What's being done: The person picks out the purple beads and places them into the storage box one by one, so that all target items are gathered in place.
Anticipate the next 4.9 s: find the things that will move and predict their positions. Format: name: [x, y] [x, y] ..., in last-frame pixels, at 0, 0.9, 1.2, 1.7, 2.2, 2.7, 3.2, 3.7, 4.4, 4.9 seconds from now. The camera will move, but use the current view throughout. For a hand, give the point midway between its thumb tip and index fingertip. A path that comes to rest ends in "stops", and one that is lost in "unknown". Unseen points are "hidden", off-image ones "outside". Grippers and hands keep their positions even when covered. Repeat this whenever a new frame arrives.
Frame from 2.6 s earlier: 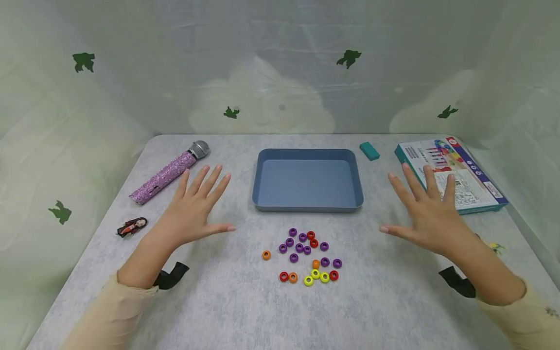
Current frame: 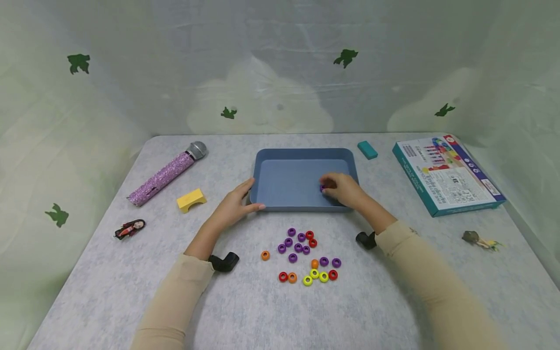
purple bead: [291, 232] [292, 232] [292, 229] [318, 190] [324, 195] stops
purple bead: [301, 237] [301, 237] [301, 237] [301, 237] [301, 237] [301, 237] [301, 235] [321, 191] [330, 194] [330, 194]
right hand: [312, 186] [280, 232] [282, 227] [309, 191] [312, 195] [296, 217] [291, 236] [312, 191] [318, 193] [303, 223]

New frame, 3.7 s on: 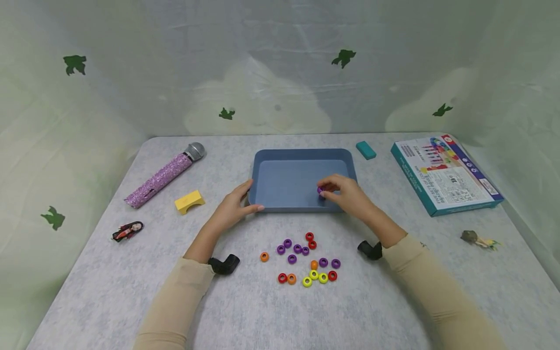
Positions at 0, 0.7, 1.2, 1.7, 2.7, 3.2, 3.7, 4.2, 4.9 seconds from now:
purple bead: [305, 251] [305, 251] [305, 251] [306, 250] [322, 189] [323, 192] stops
purple bead: [336, 263] [336, 263] [336, 263] [336, 263] [336, 263] [336, 263] [336, 263] [336, 263] [325, 205]
right hand: [311, 192] [317, 194] [303, 224] [294, 251] [313, 188] [312, 192] [316, 218] [324, 265] [316, 205]

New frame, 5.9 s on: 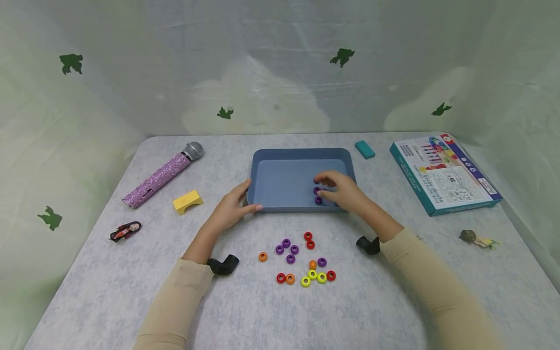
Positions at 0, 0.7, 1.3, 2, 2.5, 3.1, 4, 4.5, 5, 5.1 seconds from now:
purple bead: [322, 262] [322, 262] [319, 245] [312, 182] [310, 189] stops
purple bead: [294, 250] [294, 250] [294, 250] [294, 250] [294, 250] [294, 250] [294, 236] [324, 184] stops
right hand: [307, 188] [310, 260] [310, 245] [302, 183] [299, 187] [289, 233] [286, 236] [312, 183] stops

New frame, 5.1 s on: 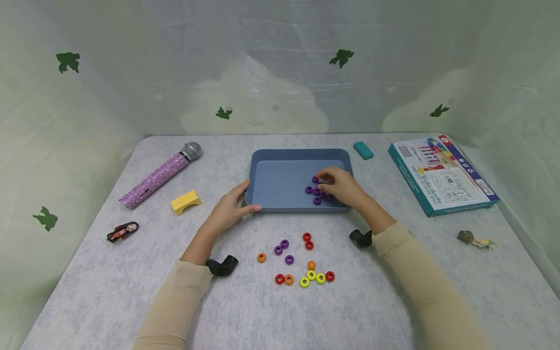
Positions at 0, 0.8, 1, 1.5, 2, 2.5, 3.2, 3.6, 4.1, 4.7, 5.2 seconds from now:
purple bead: [284, 244] [284, 244] [285, 246] [300, 195] [313, 183] stops
purple bead: [278, 251] [278, 251] [278, 251] [278, 251] [278, 251] [278, 251] [278, 251] [278, 251] [300, 198] [320, 188] [320, 189]
right hand: [308, 183] [276, 243] [274, 248] [291, 197] [303, 182] [302, 184] [269, 243] [266, 252] [289, 200] [310, 188] [298, 205]

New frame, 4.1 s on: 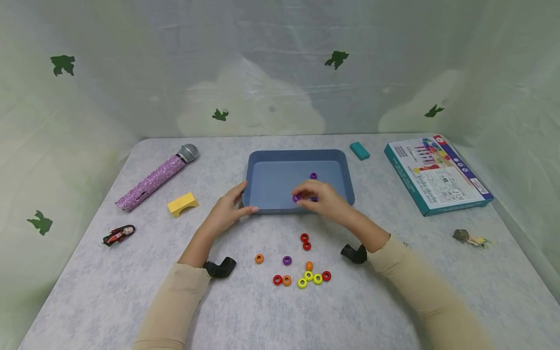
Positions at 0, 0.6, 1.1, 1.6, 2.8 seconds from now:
purple bead: [297, 198] [317, 189] [317, 189] [317, 190] hidden
purple bead: [287, 261] [287, 261] [287, 261] [287, 260] [307, 181]
right hand: [286, 201] [307, 189] [295, 206] [275, 261] [297, 182]

